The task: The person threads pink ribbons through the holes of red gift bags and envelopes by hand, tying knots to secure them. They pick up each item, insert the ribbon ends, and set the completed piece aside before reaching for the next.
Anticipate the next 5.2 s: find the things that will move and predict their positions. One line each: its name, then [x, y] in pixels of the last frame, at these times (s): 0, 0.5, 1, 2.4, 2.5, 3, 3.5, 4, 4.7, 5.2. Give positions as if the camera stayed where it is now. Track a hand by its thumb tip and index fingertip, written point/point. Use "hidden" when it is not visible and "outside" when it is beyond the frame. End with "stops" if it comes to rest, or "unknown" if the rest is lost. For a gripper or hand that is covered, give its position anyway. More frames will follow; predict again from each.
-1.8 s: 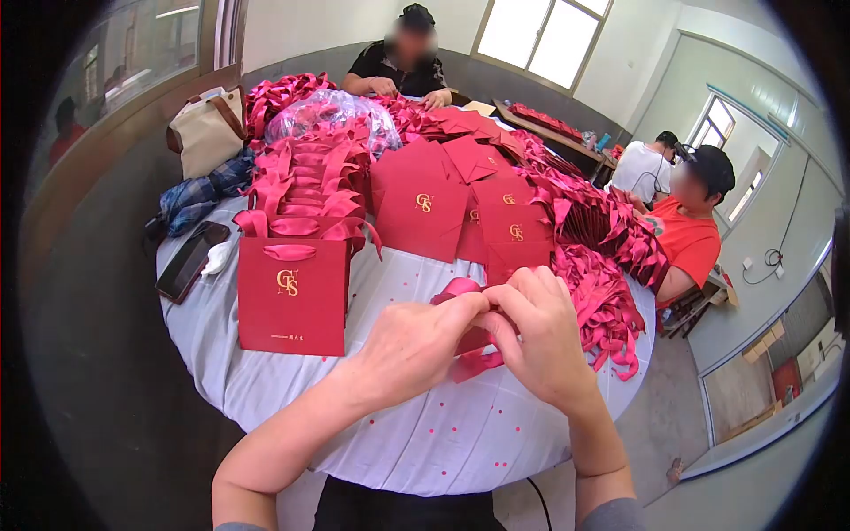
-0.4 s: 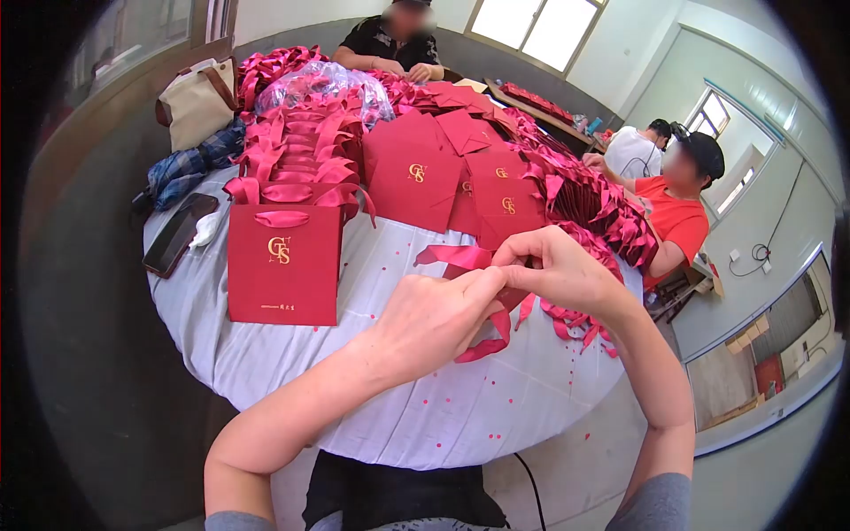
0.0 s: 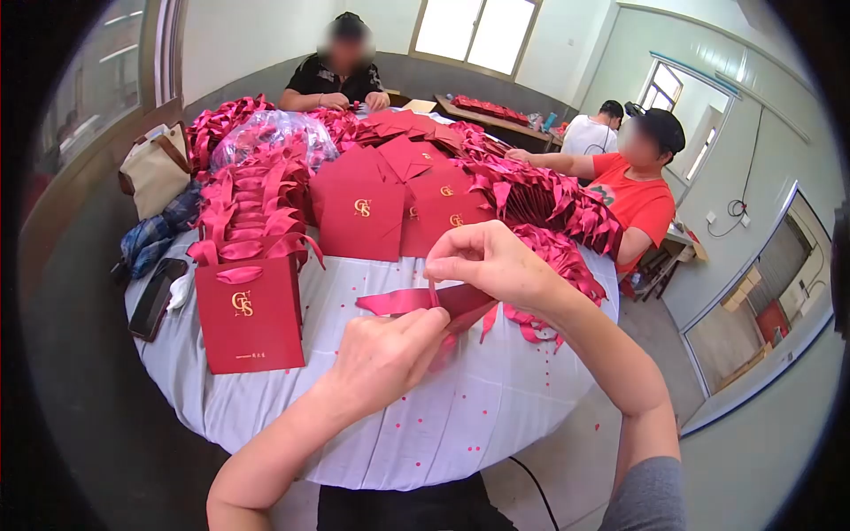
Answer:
red paper gift bag: [454, 316] [449, 302] [420, 295] [410, 291] [411, 290] [416, 297] [436, 291] [450, 300] [448, 312] [441, 295]
pink satin ribbon: [436, 299] [414, 265] [423, 297] [452, 273] [461, 267] [492, 265] [451, 306] [456, 301] [477, 314] [485, 320]
left hand: [437, 338]/[436, 326] [437, 332]/[441, 317] [405, 294]/[408, 275] [390, 261]/[392, 253] [387, 259]/[403, 244] [424, 254]/[423, 243] [436, 251]/[441, 242] [451, 261]/[460, 251] [462, 276]/[470, 257] [465, 284]/[476, 267]
right hand: [432, 269]/[431, 273] [391, 205]/[386, 210] [417, 306]/[428, 295] [513, 273]/[514, 273] [523, 262]/[523, 260] [565, 239]/[549, 239] [477, 264]/[460, 274] [476, 271]/[471, 293] [482, 277]/[486, 301] [479, 273]/[475, 291]

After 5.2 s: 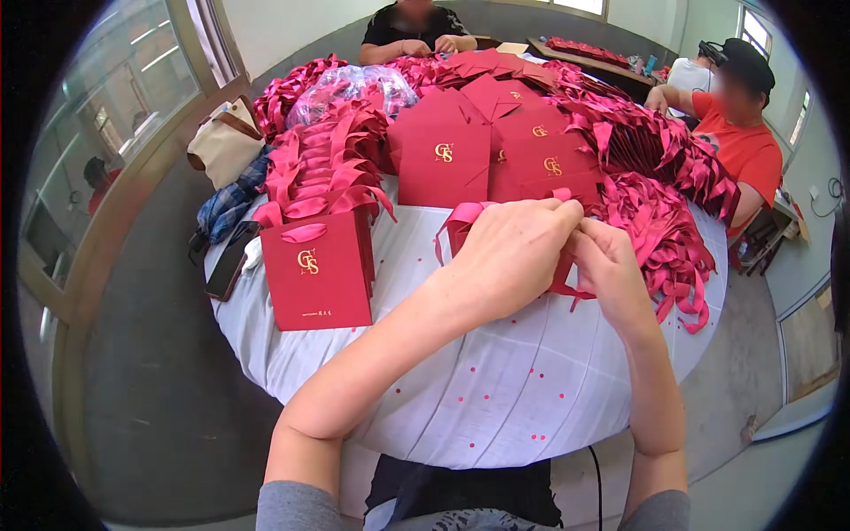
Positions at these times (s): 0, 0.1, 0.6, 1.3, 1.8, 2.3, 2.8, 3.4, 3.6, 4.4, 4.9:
red paper gift bag: [521, 255] [522, 255] [546, 264] [555, 277] [565, 276] [565, 275] [542, 269] [523, 263] [509, 265] [568, 264] [579, 271]
pink satin ribbon: [571, 289] [570, 289] [565, 281] [585, 260] [580, 259] [571, 200] [567, 189] [553, 229] [539, 232] [572, 211] [578, 220]
left hand: [549, 243]/[564, 223] [542, 237]/[558, 216] [545, 237]/[558, 213] [558, 239]/[570, 205] [563, 242]/[574, 215] [566, 246]/[571, 229] [544, 227]/[549, 218] [524, 215]/[538, 203] [515, 215]/[529, 204] [565, 267]/[569, 247] [577, 274]/[579, 261]
right hand: [567, 230]/[563, 253] [567, 227]/[559, 251] [564, 228]/[574, 237] [575, 207]/[575, 218] [573, 218]/[563, 219] [584, 136]/[572, 144] [576, 217]/[580, 243] [560, 237]/[550, 231] [568, 229]/[552, 214] [596, 199]/[593, 206] [588, 210]/[568, 216]

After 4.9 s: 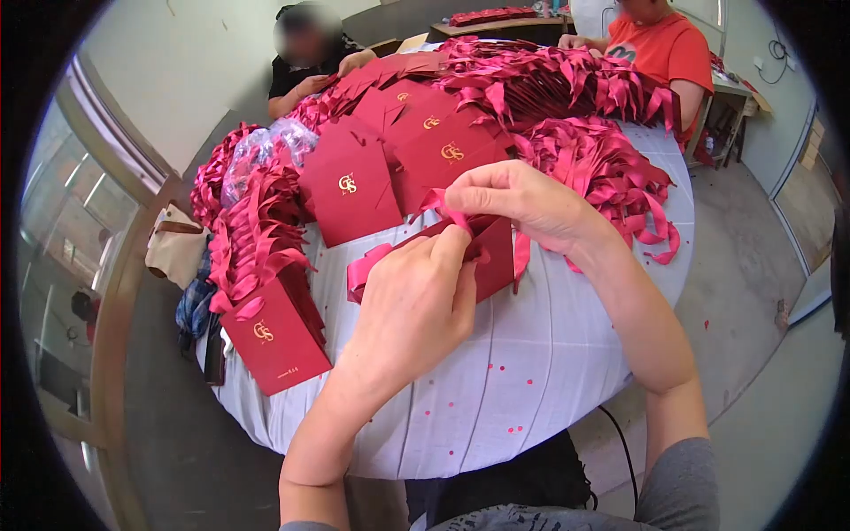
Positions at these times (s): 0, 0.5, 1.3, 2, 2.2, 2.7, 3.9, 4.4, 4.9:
red paper gift bag: [465, 265] [481, 261] [475, 268] [473, 269] [475, 264] [476, 266] [468, 272] [481, 271] [490, 272]
pink satin ribbon: [449, 212] [457, 187] [452, 208] [471, 182] [489, 165] [491, 162] [499, 179] stops
left hand: [465, 268]/[459, 256] [465, 266]/[459, 255] [464, 257]/[454, 249] [459, 259]/[454, 244] [460, 259]/[455, 246] [451, 258]/[458, 238] [446, 257]/[476, 223] [492, 233]/[475, 231] [480, 233]/[490, 221]
right hand: [452, 199]/[441, 211] [447, 174]/[460, 169] [458, 173]/[483, 209] [472, 159]/[449, 159] [503, 127]/[478, 126] [515, 109]/[474, 102] [543, 96]/[499, 144] [550, 90]/[465, 131] [524, 110]/[457, 147]

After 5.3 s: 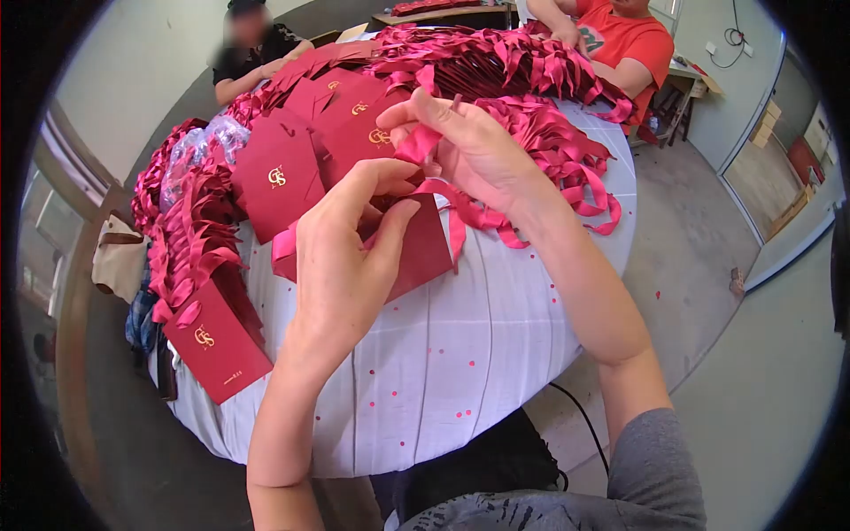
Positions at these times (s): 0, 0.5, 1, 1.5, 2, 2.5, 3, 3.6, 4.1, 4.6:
red paper gift bag: [398, 255] [389, 258] [381, 264] [362, 263] [343, 309] [350, 323] [366, 330] [379, 339] [379, 336] [390, 341]
pink satin ribbon: [422, 166] [415, 199] [385, 178] [353, 237] [356, 260] [332, 280] [307, 269] [312, 283] [316, 284] [305, 285]
left hand: [403, 208]/[403, 174] [382, 190]/[377, 183] [363, 187]/[351, 189] [240, 228]/[247, 240] [294, 276]/[311, 241] [298, 279]/[319, 271] [324, 290]/[342, 285] [334, 300]/[357, 296] [287, 271]/[310, 281] [274, 269]/[283, 259]
right hand: [425, 89]/[382, 128] [436, 117]/[396, 117] [384, 181]/[359, 155] [392, 139]/[377, 142] [357, 161]/[379, 147] [289, 259]/[303, 255] [293, 263]/[301, 258] [304, 278]/[310, 273] [304, 278]/[312, 276] [317, 303]/[323, 300]

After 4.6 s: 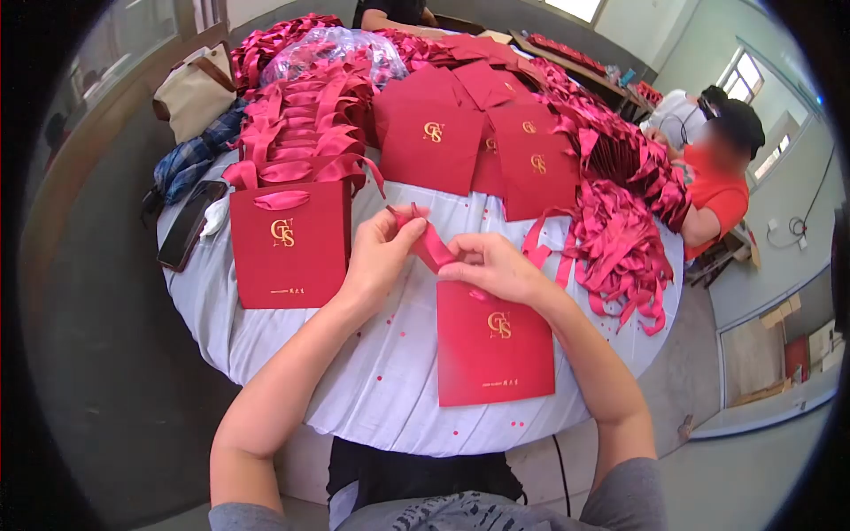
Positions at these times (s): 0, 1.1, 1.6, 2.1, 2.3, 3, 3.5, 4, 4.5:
pink satin ribbon: [433, 248] [433, 269] [422, 262] [487, 298] [489, 298] [510, 286] [489, 298] [481, 299] [480, 300]
left hand: [419, 217]/[425, 212] [516, 407]/[541, 362] stops
right hand: [443, 272]/[446, 272] [437, 265]/[441, 261] [422, 267]/[423, 256] [505, 222]/[510, 227] [539, 279]/[547, 279] [536, 238]/[533, 232] [551, 246]/[557, 237] [509, 299]/[514, 292] [506, 298]/[512, 293]

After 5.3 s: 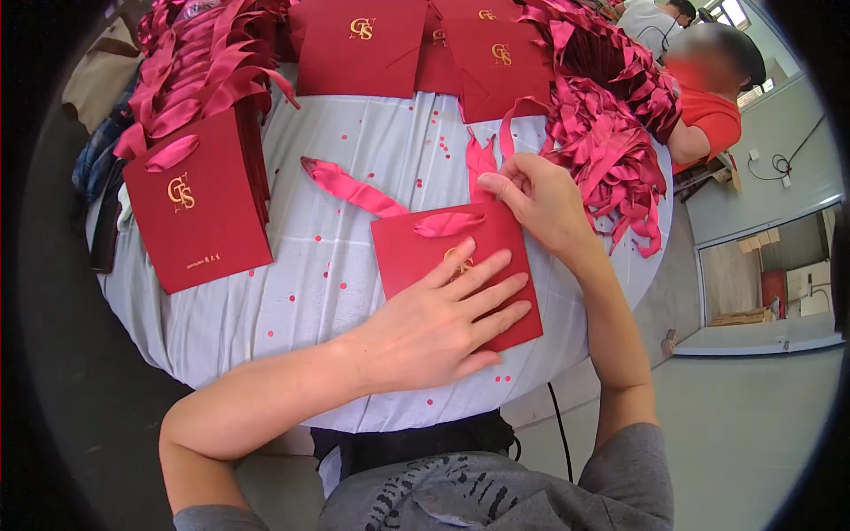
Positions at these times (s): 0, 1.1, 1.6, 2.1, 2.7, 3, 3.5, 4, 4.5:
red paper gift bag: [456, 280] [440, 188] [459, 159] [453, 261] [452, 275] [455, 283] [446, 276] [453, 278] [456, 272]
pink satin ribbon: [449, 223] [385, 164] [525, 94] [455, 193] [445, 204] [447, 208] [440, 209] [459, 213] [462, 204]
left hand: [494, 361]/[526, 308] [483, 266]/[497, 221] [340, 140]/[285, 75] [413, 212]/[407, 201] [424, 216]/[409, 203] [428, 220]/[434, 203] [422, 220]/[432, 206] [431, 225]/[437, 204] [427, 216]/[437, 197]
right hand: [487, 181]/[505, 184] [515, 184]/[506, 192] [533, 181]/[528, 158] [476, 204]/[479, 179] [456, 217]/[470, 202] [458, 211]/[477, 203] [454, 210]/[468, 200] [414, 173]/[428, 180] [440, 137]/[455, 135]

